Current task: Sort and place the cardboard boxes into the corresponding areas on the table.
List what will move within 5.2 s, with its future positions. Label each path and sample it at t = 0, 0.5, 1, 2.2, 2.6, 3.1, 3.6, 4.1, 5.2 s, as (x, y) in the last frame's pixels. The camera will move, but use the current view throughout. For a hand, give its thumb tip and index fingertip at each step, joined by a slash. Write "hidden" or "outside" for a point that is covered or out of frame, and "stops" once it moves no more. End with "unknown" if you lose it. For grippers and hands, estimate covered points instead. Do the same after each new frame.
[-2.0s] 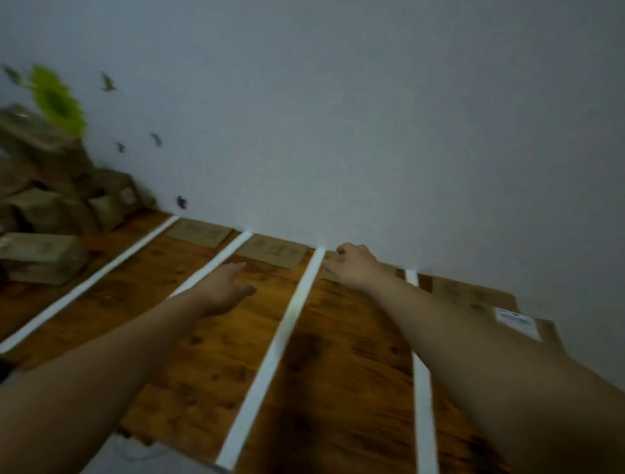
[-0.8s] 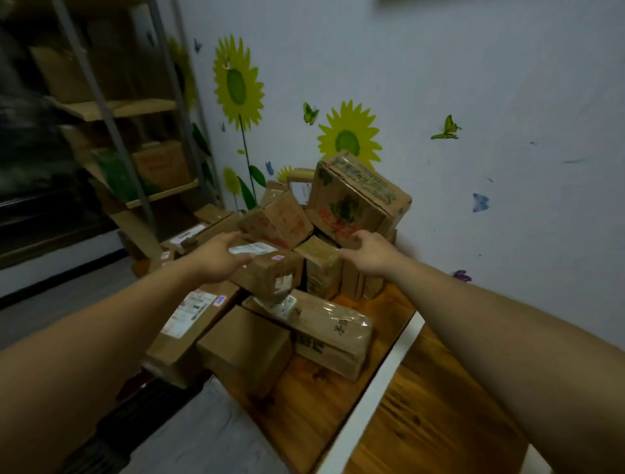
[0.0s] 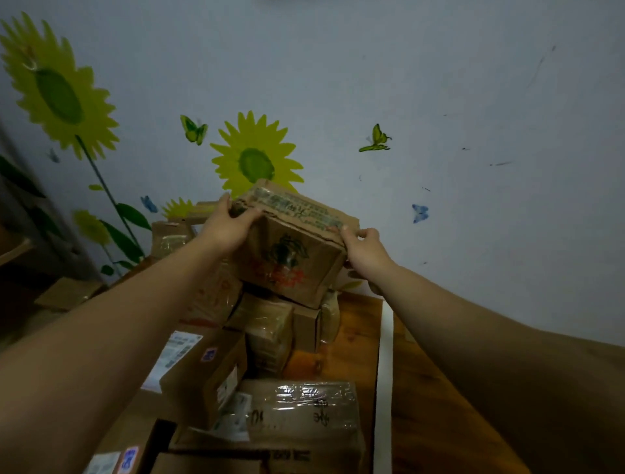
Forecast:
square cardboard box with red and green print, marked 9817: (293, 244) (278, 265) (328, 289) outside outside outside outside stops
flat rectangular cardboard box with white label and small red-blue sticker: (192, 368) (192, 368) (192, 368) (192, 368) (192, 368) (192, 368) (192, 368) (192, 368) (168, 374)
left hand: (257, 204)/(228, 192) (192, 231)/(208, 261) (212, 380)/(211, 331) outside outside outside outside outside (119, 379)/(97, 351)
right hand: (339, 224)/(356, 234) (329, 268)/(350, 272) (325, 412)/(425, 339) unknown

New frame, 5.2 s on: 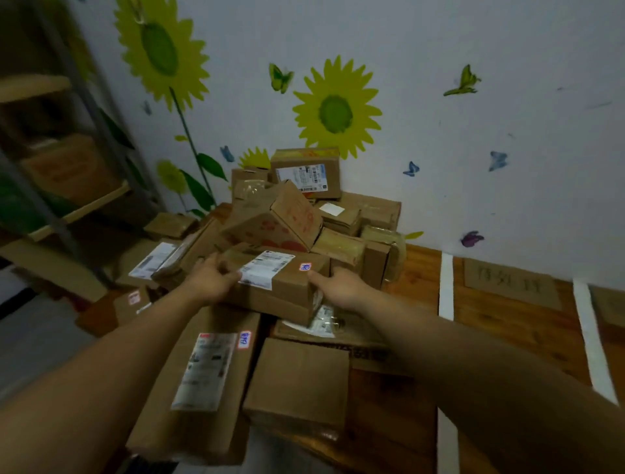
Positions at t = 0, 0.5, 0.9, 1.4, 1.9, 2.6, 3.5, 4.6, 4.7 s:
flat rectangular cardboard box with white label and small red-blue sticker: (271, 279) (240, 284) (276, 313) (460, 426) hidden hidden hidden outside outside
left hand: (242, 272)/(219, 253) (217, 274)/(211, 272) (235, 307)/(226, 272) (337, 343)/(324, 279) outside outside outside outside outside
right hand: (308, 270)/(315, 283) (302, 284)/(319, 281) (349, 317)/(380, 286) (540, 392)/(592, 361) outside unknown

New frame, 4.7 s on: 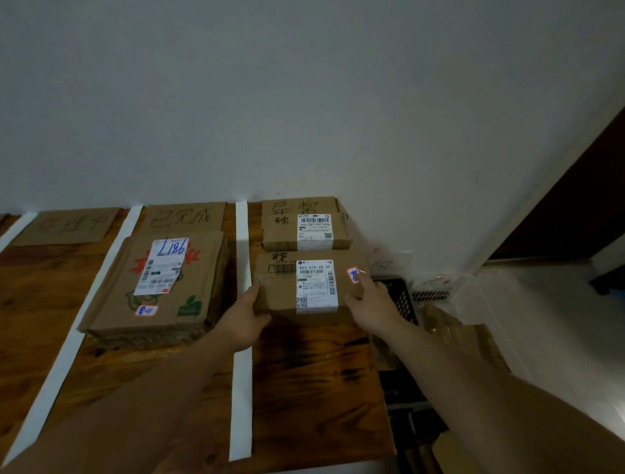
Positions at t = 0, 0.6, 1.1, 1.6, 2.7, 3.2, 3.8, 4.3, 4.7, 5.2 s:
left hand: (269, 315)/(260, 276) (71, 290)/(55, 245) outside outside outside outside outside outside outside outside
right hand: (346, 292)/(355, 268) (181, 245)/(209, 222) outside outside outside outside outside outside unknown

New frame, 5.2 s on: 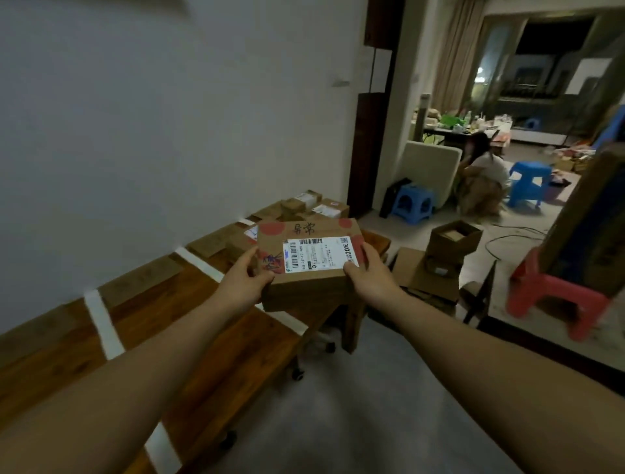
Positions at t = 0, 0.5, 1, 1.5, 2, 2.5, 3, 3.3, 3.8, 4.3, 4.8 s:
cardboard box with red dots: (310, 260) (370, 216) (370, 217) (362, 221) stops
left hand: (273, 269)/(257, 241) (346, 221)/(332, 207) (356, 223)/(340, 217) (361, 227)/(344, 222) (345, 217)/(327, 216) (269, 272)/(223, 274) outside unknown
right hand: (346, 257)/(364, 236) (393, 213)/(403, 201) (384, 207)/(383, 201) (373, 221)/(369, 217) (357, 201)/(350, 198) (286, 236)/(268, 226) (59, 411)/(19, 379) outside outside outside outside

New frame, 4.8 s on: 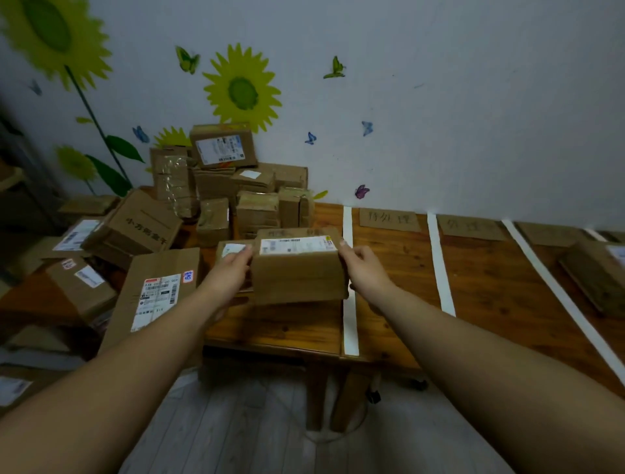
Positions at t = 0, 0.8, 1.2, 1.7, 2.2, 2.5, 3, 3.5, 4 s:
small plain cardboard box with white and yellow label: (298, 266) (514, 264) outside outside outside outside outside outside outside
left hand: (252, 246)/(258, 252) (470, 273)/(457, 242) outside outside outside outside outside outside outside
right hand: (338, 244)/(341, 252) (563, 314)/(589, 273) outside outside outside outside outside outside outside

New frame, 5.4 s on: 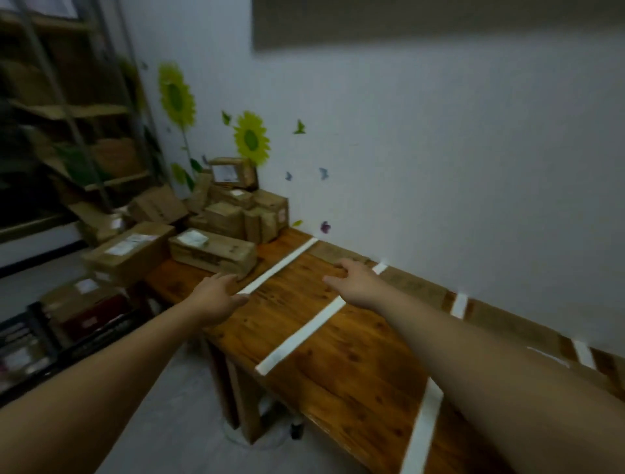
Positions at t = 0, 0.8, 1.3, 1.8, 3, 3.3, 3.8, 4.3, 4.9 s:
long taped cardboard box with black characters: (213, 252) (213, 252) (213, 252) (212, 218) (443, 446) outside outside outside outside
left hand: (250, 294)/(236, 273) (151, 226)/(146, 221) (188, 238)/(186, 234) (181, 209)/(181, 204) (367, 343)/(384, 309) (508, 397)/(519, 350) outside outside outside
right hand: (321, 272)/(334, 259) (203, 229)/(217, 226) (227, 251)/(245, 248) (229, 224)/(238, 216) outside outside unknown

